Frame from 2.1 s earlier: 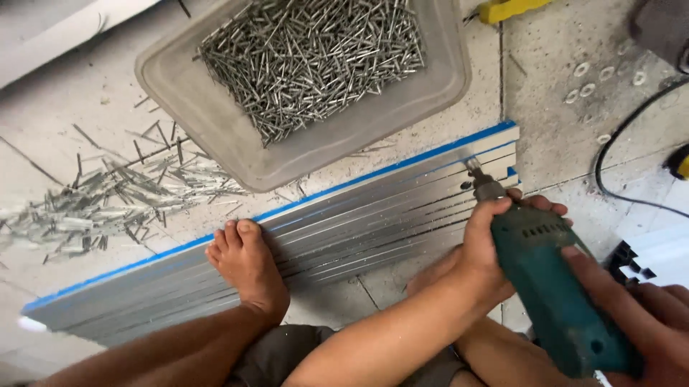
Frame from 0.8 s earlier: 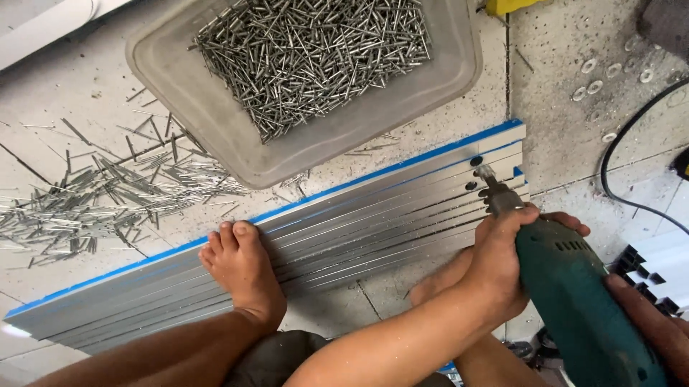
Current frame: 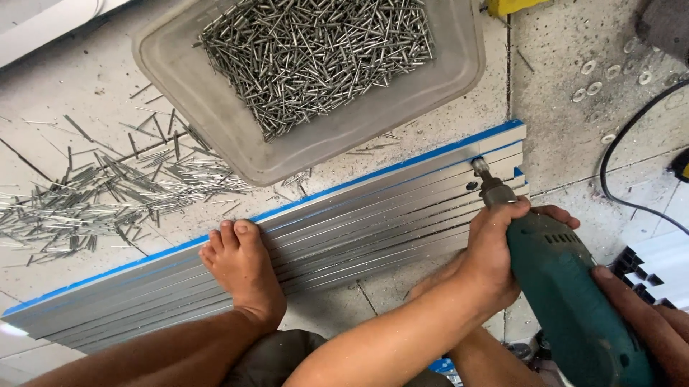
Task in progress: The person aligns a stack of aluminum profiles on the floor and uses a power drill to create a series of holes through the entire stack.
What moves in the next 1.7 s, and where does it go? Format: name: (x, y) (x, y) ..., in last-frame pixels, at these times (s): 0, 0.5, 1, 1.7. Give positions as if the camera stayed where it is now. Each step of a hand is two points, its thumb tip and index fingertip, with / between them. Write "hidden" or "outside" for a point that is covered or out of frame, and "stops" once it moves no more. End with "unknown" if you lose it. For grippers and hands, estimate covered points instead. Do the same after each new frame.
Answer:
teal power drill: (558, 284) (550, 281) (545, 284) (542, 285)
right hand: (584, 369)/(597, 264) (581, 371)/(596, 268) (582, 365)/(585, 284) (591, 368)/(573, 279)

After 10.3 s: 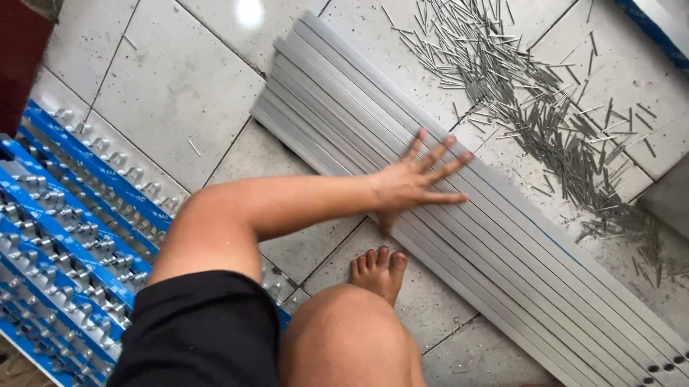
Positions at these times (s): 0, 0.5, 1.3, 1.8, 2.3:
stack of aluminum profiles: (468, 224) (477, 221) (473, 213) (454, 208) (326, 136)
left hand: (382, 217)/(471, 195) (427, 250)/(512, 217) (380, 198)/(463, 174) (393, 185)/(439, 170) (279, 204)/(289, 196)

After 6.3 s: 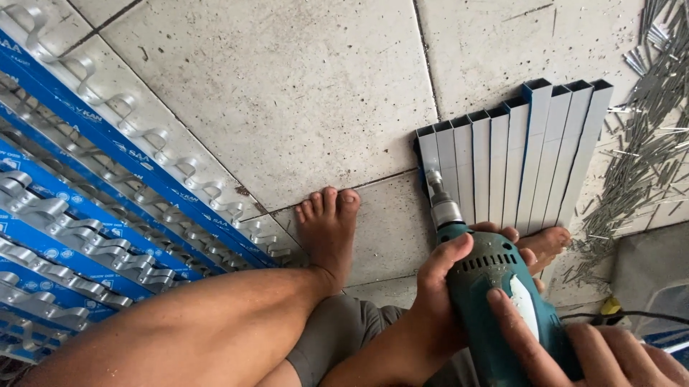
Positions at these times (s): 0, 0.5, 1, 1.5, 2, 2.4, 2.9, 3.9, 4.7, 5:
teal power drill: (497, 296) (501, 290) (501, 286) (498, 284) (517, 287) (520, 285) (518, 281) (527, 278) (515, 279) (510, 275)
left hand: (463, 243)/(495, 228) (469, 237)/(497, 220) (465, 227)/(502, 219) (463, 223)/(501, 218) (473, 225)/(506, 214) (481, 228)/(516, 224) (480, 220)/(511, 214) (490, 218)/(521, 214) (486, 226)/(511, 221) (478, 224)/(511, 223)

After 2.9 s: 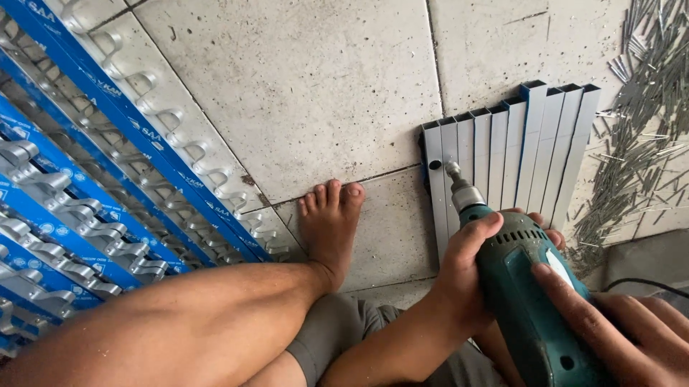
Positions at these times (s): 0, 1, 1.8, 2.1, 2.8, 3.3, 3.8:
teal power drill: (525, 282) (533, 278) (519, 279) (515, 276) (509, 283) (513, 277) (525, 285)
left hand: (495, 220)/(525, 214) (505, 218)/(535, 214) (497, 226)/(523, 222) (490, 224)/(525, 223) (481, 227)/(518, 226) (482, 218)/(518, 220) (492, 223)/(527, 226)
right hand: (558, 350)/(534, 278) (576, 340)/(548, 282) (542, 345)/(541, 274) (537, 333)/(528, 269) (542, 326)/(512, 270) (551, 332)/(516, 261) (570, 342)/(535, 281)

